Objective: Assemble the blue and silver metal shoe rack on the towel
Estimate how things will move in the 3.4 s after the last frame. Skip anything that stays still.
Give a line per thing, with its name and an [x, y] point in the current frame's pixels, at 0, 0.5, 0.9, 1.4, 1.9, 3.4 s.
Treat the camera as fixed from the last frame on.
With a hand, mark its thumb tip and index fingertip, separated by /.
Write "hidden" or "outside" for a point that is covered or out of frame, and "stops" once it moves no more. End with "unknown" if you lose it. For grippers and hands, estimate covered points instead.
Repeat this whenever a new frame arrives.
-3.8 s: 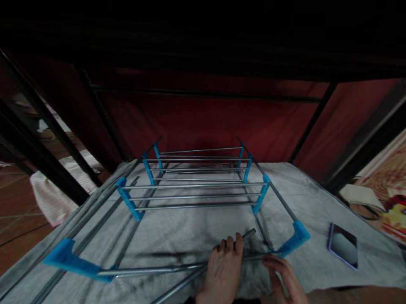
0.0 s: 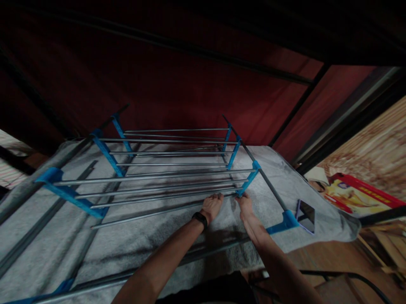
silver metal rod: [166, 211] [171, 208] [180, 211] [186, 210] [183, 206] hidden
left hand: [217, 202]/[222, 198] [217, 204]/[222, 198] [201, 222]/[201, 210] outside [100, 229]/[105, 215] [109, 224]/[112, 218]

